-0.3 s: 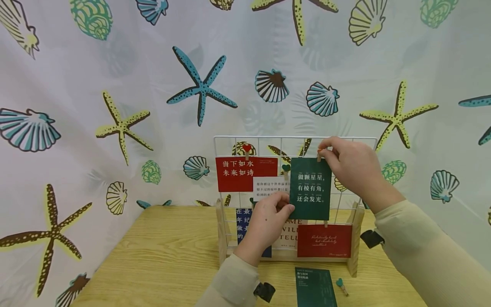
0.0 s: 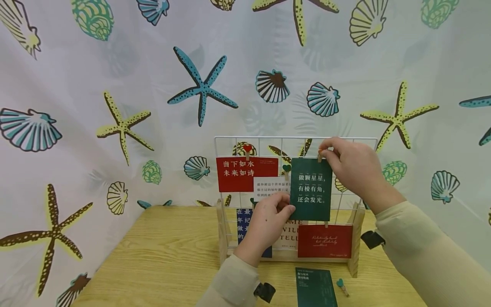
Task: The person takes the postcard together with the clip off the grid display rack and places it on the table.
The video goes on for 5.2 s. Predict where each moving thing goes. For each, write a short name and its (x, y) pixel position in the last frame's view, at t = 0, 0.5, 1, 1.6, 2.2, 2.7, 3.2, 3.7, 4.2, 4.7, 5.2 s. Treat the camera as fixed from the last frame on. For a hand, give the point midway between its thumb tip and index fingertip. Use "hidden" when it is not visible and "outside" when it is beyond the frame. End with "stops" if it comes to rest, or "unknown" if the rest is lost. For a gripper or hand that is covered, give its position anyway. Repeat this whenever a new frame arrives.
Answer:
dark green postcard with large white Chinese text: (311, 189) (311, 189) (309, 191) (309, 194) (306, 201) (299, 208) (293, 216) (287, 229) (278, 246) (273, 261) (270, 272)
wooden clip with orange heart: (321, 154) (321, 154) (323, 152) (326, 156) (325, 168) (327, 180) (333, 193) (339, 213) (345, 227) (347, 240) (348, 253)
left hand: (277, 198) (276, 198) (276, 201) (276, 205) (272, 209) (267, 216) (259, 224) (253, 235) (246, 249) (242, 262) (240, 270)
right hand: (300, 152) (301, 150) (303, 148) (305, 151) (304, 162) (307, 174) (312, 188) (317, 203) (321, 216) (323, 226) (323, 238)

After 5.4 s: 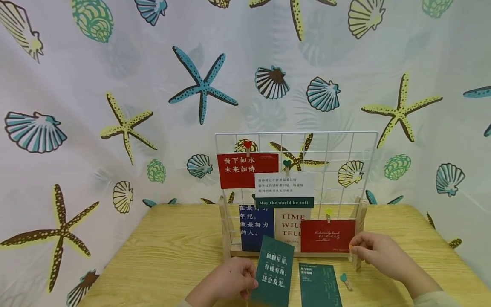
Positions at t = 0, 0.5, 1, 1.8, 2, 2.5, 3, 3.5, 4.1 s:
dark green postcard with large white Chinese text: (274, 272) (275, 278) (275, 283) (278, 287) stops
wooden clip with orange heart: (351, 254) (356, 265) (359, 273) (361, 282) stops
left hand: (242, 269) (242, 275) (244, 275) (248, 283) (248, 282) (250, 276) (253, 269) (254, 255) (252, 229)
right hand: (326, 237) (330, 249) (334, 254) (335, 263) (335, 263) (333, 264) (331, 254) (327, 243) (318, 231)

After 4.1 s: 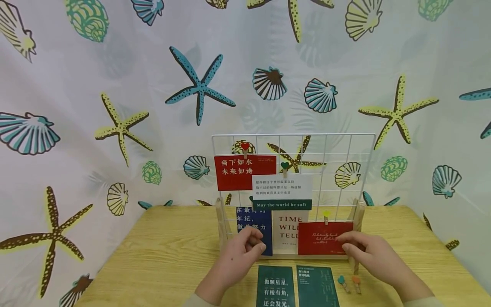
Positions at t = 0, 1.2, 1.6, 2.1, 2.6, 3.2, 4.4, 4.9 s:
left hand: (249, 232) (247, 208) (243, 199) (241, 195) stops
right hand: (316, 233) (296, 205) (287, 187) (276, 168) (269, 165) (267, 164) (268, 165) (269, 168)

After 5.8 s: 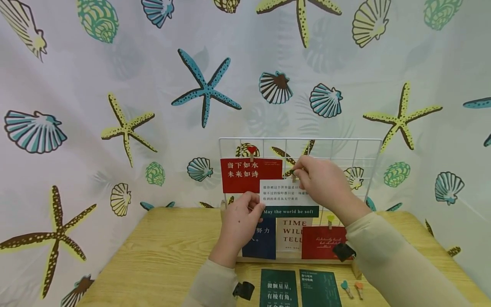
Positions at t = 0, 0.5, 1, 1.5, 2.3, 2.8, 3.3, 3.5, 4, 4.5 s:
white postcard with green stripe: (289, 198) (288, 198) (289, 200) (286, 205) (283, 213) (279, 221) (275, 226) (273, 228) (268, 232) (261, 238)
wooden clip with green heart: (295, 175) (296, 173) (297, 174) (301, 179) (305, 190) (312, 197) (316, 206) (318, 209) (326, 222) (332, 231)
left hand: (249, 198) (249, 197) (249, 199) (247, 203) (244, 211) (241, 217) (236, 222) (234, 224) (231, 228) (223, 232)
right hand: (277, 170) (278, 168) (280, 168) (282, 172) (288, 183) (294, 190) (298, 198) (299, 201) (306, 211) (311, 219)

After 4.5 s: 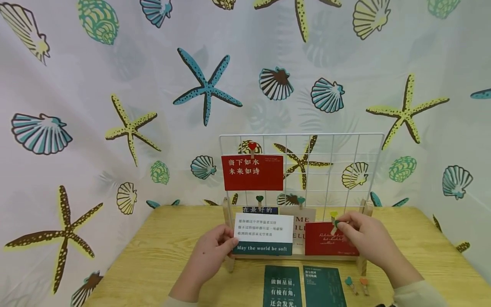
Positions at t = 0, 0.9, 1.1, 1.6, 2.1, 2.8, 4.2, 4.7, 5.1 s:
white postcard with green stripe: (263, 235) (248, 245) (244, 249) (239, 254) (235, 261) (233, 270) (232, 279) (232, 282) (232, 284)
wooden clip with green heart: (335, 228) (344, 238) (346, 241) (353, 248) (357, 254) (364, 261) (374, 274) stops
left hand: (226, 229) (213, 238) (210, 241) (205, 247) (202, 252) (201, 258) (198, 268) (198, 270) (197, 273)
right hand: (314, 216) (321, 227) (323, 229) (329, 235) (333, 239) (338, 244) (350, 257) stops

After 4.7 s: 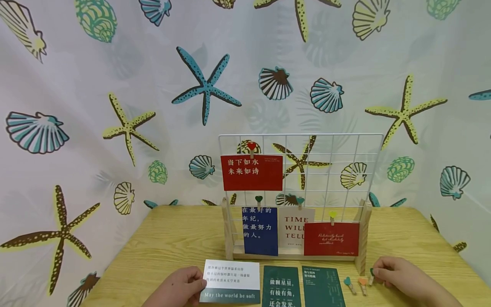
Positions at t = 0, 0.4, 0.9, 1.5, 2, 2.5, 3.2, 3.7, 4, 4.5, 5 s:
left hand: (197, 271) (196, 274) (195, 273) (193, 257) (188, 247) (190, 236) (200, 217) (207, 201) (208, 193) (210, 183) (212, 177)
right hand: (348, 260) (348, 260) (347, 260) (345, 258) (345, 249) (340, 241) (314, 220) (292, 199) (281, 190) (270, 178) (262, 169)

